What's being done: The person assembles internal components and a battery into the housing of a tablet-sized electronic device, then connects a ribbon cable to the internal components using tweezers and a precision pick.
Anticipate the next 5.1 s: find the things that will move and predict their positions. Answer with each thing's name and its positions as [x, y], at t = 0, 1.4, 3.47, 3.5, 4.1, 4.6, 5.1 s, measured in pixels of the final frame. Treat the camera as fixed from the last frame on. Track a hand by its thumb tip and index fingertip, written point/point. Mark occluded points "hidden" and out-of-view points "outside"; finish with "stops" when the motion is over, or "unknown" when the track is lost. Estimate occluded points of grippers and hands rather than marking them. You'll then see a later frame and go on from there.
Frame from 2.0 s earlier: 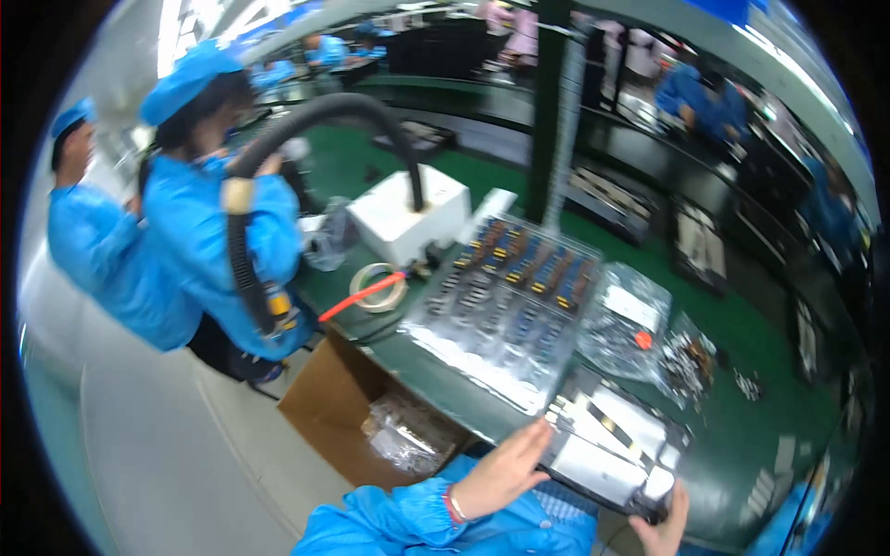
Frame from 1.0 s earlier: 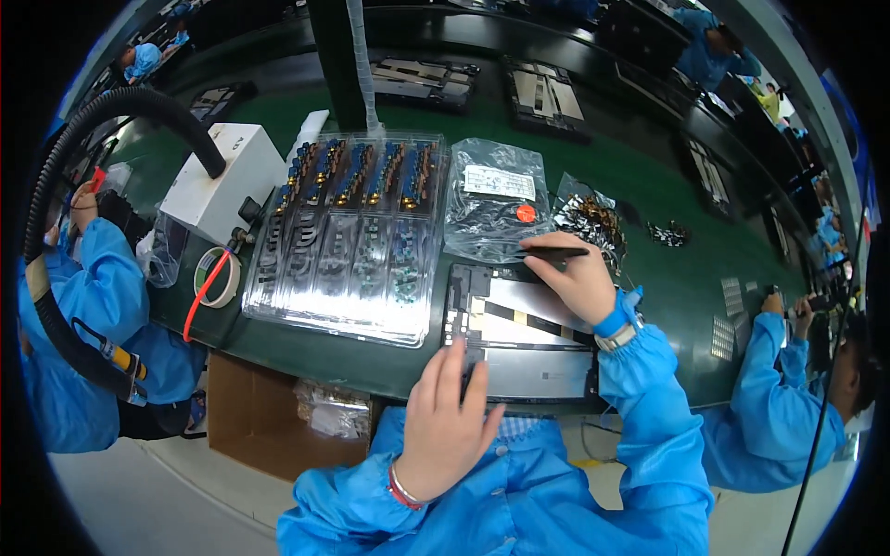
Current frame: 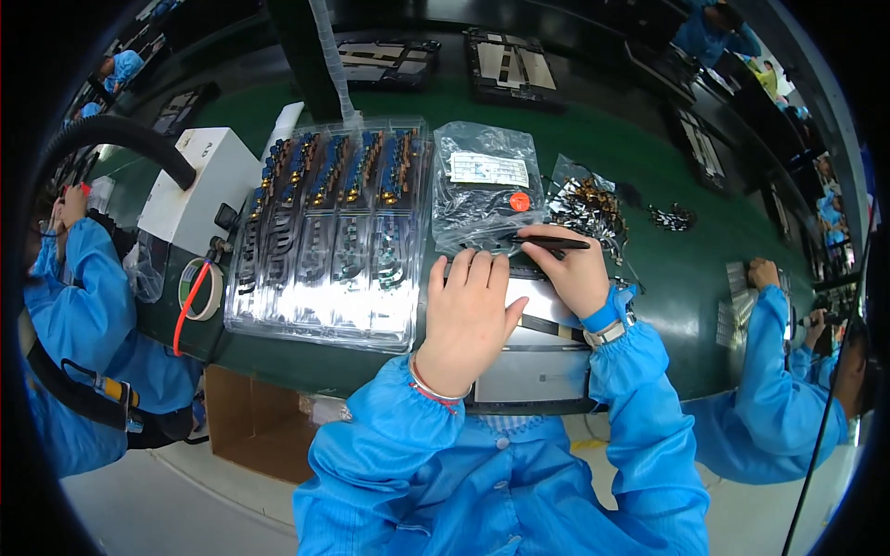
black tweezers: [552, 243] [198, 389] [591, 284] [591, 284] [633, 269] [689, 405] [643, 420]
left hand: [515, 300]/[500, 257] [170, 409]/[169, 384] [517, 297]/[531, 258] [517, 297]/[530, 258] [515, 306]/[524, 269] [270, 162]/[272, 152] [289, 169]/[293, 160]
right hand: [526, 248]/[524, 231] [179, 390]/[178, 394] [564, 287]/[560, 269] [563, 287]/[560, 270] [597, 277]/[592, 269] [662, 377]/[646, 373] [619, 398]/[602, 391]

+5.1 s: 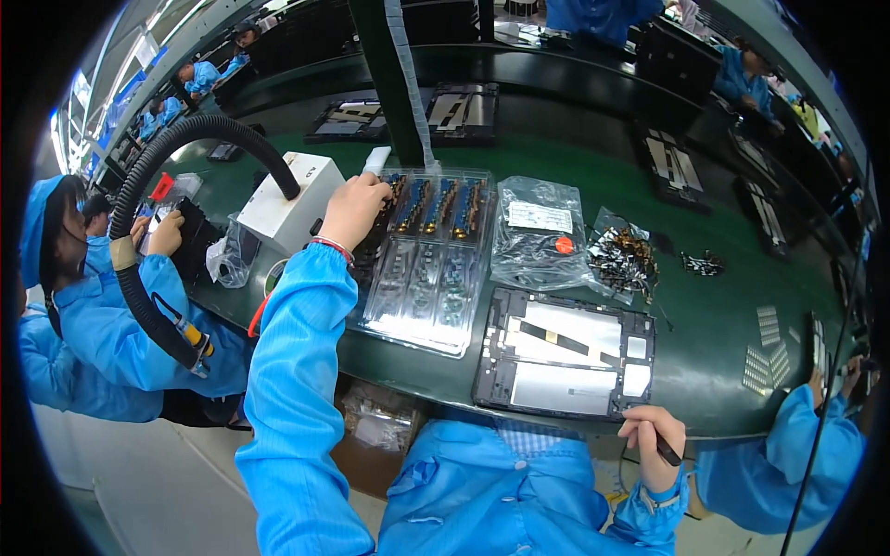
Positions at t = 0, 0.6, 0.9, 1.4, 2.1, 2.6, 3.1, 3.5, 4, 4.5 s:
black tweezers: [662, 445] [575, 416] [587, 418] [574, 456] [533, 455] [561, 447] [562, 430] [547, 456] [590, 444] [676, 324]
thin black ribbon cable: hidden [513, 416] [539, 377] [562, 385] [482, 420] [515, 421] [512, 403] [498, 406] [519, 412] [608, 298]
left hand: [381, 200]/[385, 193] [487, 429]/[505, 427] [525, 452]/[543, 451] [532, 416]/[542, 402] [344, 414]/[338, 405] [495, 407]/[504, 383] [498, 407]/[495, 393] [486, 398]/[485, 384] [409, 255]/[413, 246] [552, 290]/[562, 271]
right hand: [641, 422]/[626, 414] [532, 413]/[515, 399] [537, 419]/[531, 409] [542, 425]/[547, 406] [501, 446]/[492, 430] [514, 445]/[516, 413] [517, 408]/[520, 392] [504, 422]/[503, 403] [546, 417]/[547, 405] [647, 320]/[651, 312]

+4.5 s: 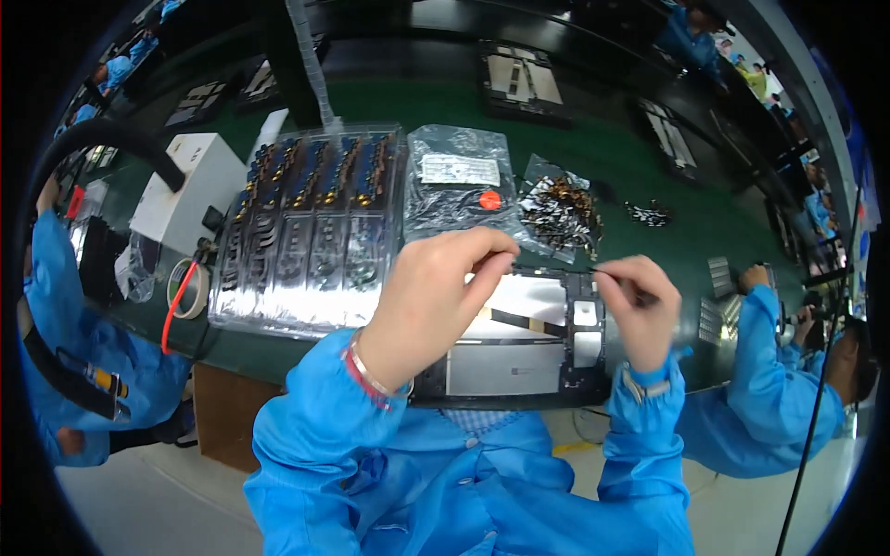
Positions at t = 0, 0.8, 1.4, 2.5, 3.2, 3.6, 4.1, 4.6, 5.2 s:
tablet housing with silver panel: [512, 334] [512, 334] [512, 334] [512, 334] [512, 334] [512, 334] [497, 349] [676, 359] [619, 351]
black tweezers: [633, 289] [658, 340] [650, 292] [607, 299] [601, 300] [605, 303] hidden hidden hidden
thin black ribbon cable: [553, 267] [605, 346] [615, 304] [550, 291] [542, 291] [535, 286] stops
left hand: [483, 262]/[494, 237] [331, 162]/[331, 159] [407, 224]/[412, 203] [499, 294]/[533, 246] [494, 306]/[522, 284] [546, 338]/[559, 299] [483, 411]/[508, 404] [607, 432]/[643, 382] [581, 423]/[595, 384]
right hand: [598, 285]/[603, 276] [610, 311]/[617, 306] [620, 280]/[619, 267] [601, 288]/[600, 269] [598, 298]/[597, 276] [601, 284]/[606, 257] [540, 311]/[521, 278] [630, 290]/[634, 244] [630, 302]/[626, 239]

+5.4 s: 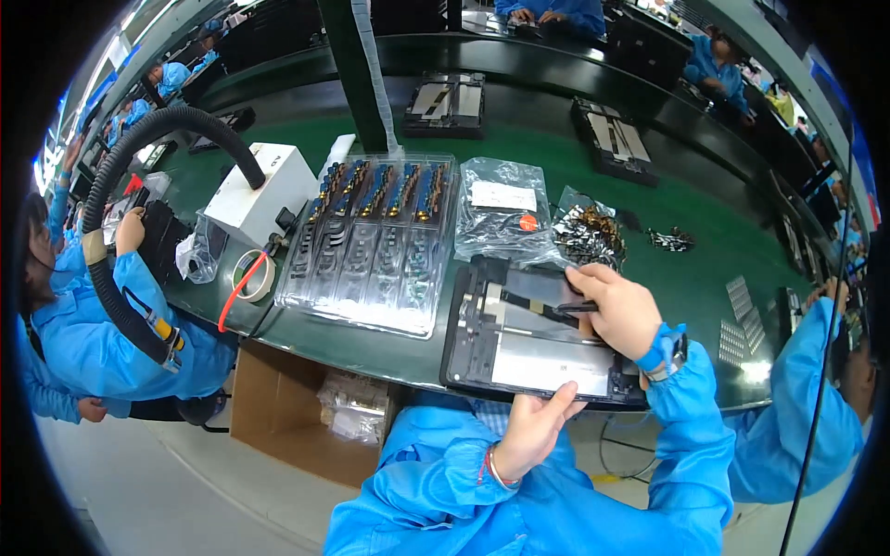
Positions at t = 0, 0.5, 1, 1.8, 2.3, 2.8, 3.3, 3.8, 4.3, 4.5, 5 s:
tablet housing with silver panel: [542, 334] [534, 338] [621, 303] [550, 119] [441, 107] stops
tablet housing with silver panel: [446, 104] [446, 104] [446, 104] [450, 47] [584, 157] [571, 353] [528, 330] [528, 341] stops
black tweezers: [577, 307] [629, 354] hidden hidden hidden [683, 369] [670, 356] [535, 242] [540, 247] [605, 287] [251, 380]
left hand: [568, 384]/[571, 363] [455, 404]/[442, 370] [487, 229]/[498, 218] [426, 64]/[433, 67] [449, 222]/[457, 207] [494, 382]/[477, 336] [491, 403]/[481, 351] [517, 304]/[499, 269] [520, 303]/[505, 269] [516, 303]/[500, 269] [226, 378]/[239, 358]
right hand: [590, 310]/[572, 268] [626, 361]/[631, 331] [687, 371]/[686, 349] [606, 145]/[610, 142] [535, 119]/[530, 120] [653, 372]/[654, 342] [634, 332]/[629, 324] [518, 249]/[512, 235] [520, 256]/[515, 240] [576, 297]/[572, 285] [234, 384]/[228, 385]

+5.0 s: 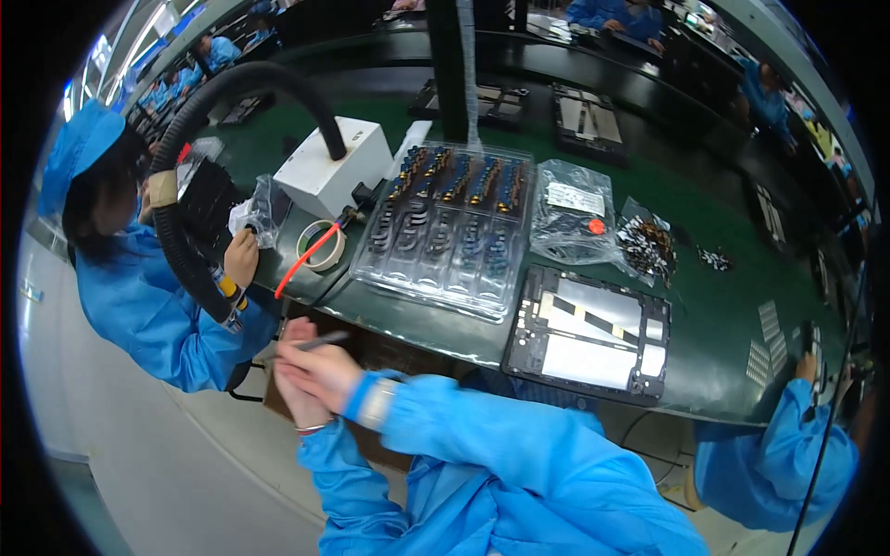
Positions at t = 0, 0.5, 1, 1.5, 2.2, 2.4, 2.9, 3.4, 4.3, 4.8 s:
black tweezers: [314, 343] [598, 357] [649, 297] [651, 298] [645, 293] [646, 293] [647, 293] [654, 297] [643, 296] [659, 293]
left hand: [280, 339]/[297, 321] [333, 314]/[349, 286] [598, 306]/[602, 280] [594, 307]/[606, 274] [594, 302]/[604, 263] stops
right hand: [297, 346]/[286, 346] [553, 360]/[545, 333] [629, 299]/[626, 286] [631, 300]/[629, 285] [628, 297]/[624, 282] [628, 296]/[625, 281] [628, 297]/[625, 283] [633, 299]/[630, 284] [626, 298]/[623, 283] [637, 296]/[636, 280]

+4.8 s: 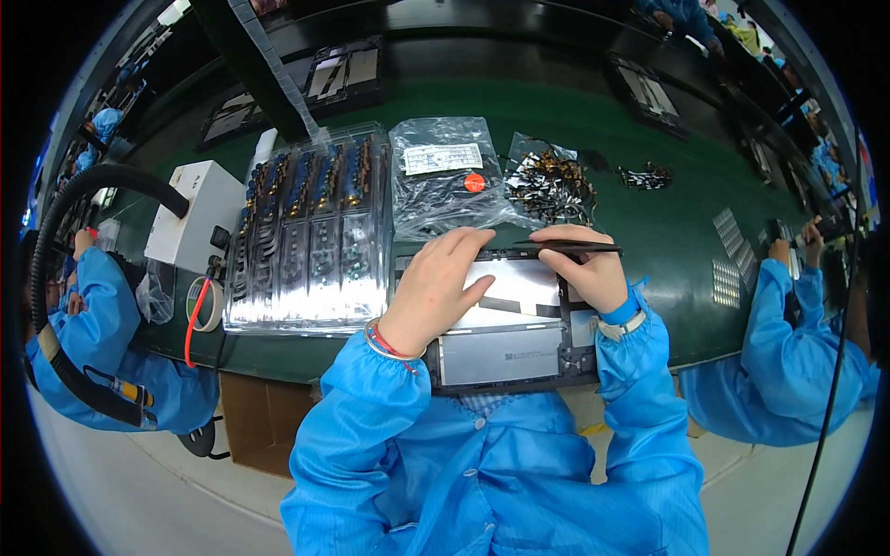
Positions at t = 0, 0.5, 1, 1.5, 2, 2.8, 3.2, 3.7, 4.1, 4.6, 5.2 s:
black tweezers: [570, 246] [622, 306] [654, 377] [611, 384] [531, 341] [475, 434] [485, 425] [508, 417] [528, 410] [506, 478] [601, 431]
thin black ribbon cable: hidden hidden hidden [259, 209] [479, 364] [410, 402] [421, 391] [450, 412] [453, 395] [438, 410] [503, 390]
left hand: [484, 280]/[483, 236] [449, 402]/[460, 383] [267, 192]/[265, 184] [243, 198]/[237, 187] [463, 413]/[479, 407] [254, 409]/[252, 404] [315, 420]/[300, 402] [417, 388]/[411, 370] [437, 405]/[431, 390] [423, 414]/[418, 405] [313, 154]/[313, 147]
right hand: [542, 257]/[535, 238] [613, 313]/[609, 294] [627, 365]/[625, 366] [570, 374]/[560, 375] [472, 355]/[456, 343] [444, 415]/[431, 399] [437, 428]/[425, 414] [458, 425]/[447, 400] [456, 409]/[452, 390] [437, 433]/[443, 423] [525, 408]/[540, 399]

